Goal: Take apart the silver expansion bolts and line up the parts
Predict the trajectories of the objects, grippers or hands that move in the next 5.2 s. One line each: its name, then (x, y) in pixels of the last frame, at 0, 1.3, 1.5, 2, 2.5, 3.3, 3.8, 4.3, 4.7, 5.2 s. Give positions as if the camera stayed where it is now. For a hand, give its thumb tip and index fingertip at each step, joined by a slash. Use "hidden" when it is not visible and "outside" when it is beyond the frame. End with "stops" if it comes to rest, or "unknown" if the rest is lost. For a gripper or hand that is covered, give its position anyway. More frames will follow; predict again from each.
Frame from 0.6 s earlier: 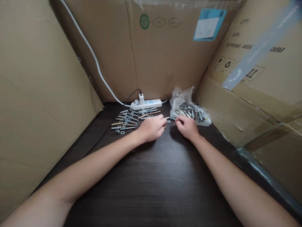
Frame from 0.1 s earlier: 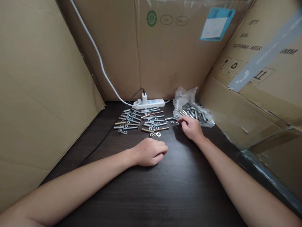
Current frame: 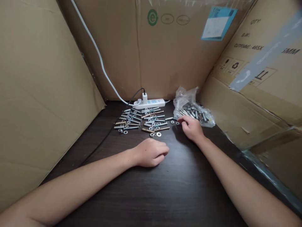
silver expansion bolt: hidden hidden hidden hidden (202, 116) (203, 115) (173, 118) (154, 134) stops
left hand: (162, 156)/(162, 157) (163, 157)/(162, 158) (163, 157)/(162, 158) (162, 157)/(162, 159) (162, 157)/(163, 158) (162, 157)/(162, 158) (157, 140)/(159, 137) (152, 137)/(154, 132) (153, 136)/(154, 132) (154, 136)/(154, 139)
right hand: (183, 123)/(176, 122) (176, 125)/(171, 121) (188, 119)/(186, 115) (197, 118)/(195, 117) (198, 119)/(200, 116) (201, 119)/(203, 114) (181, 124)/(174, 117) (157, 138)/(153, 133) (156, 137)/(154, 134) (156, 139)/(154, 136)

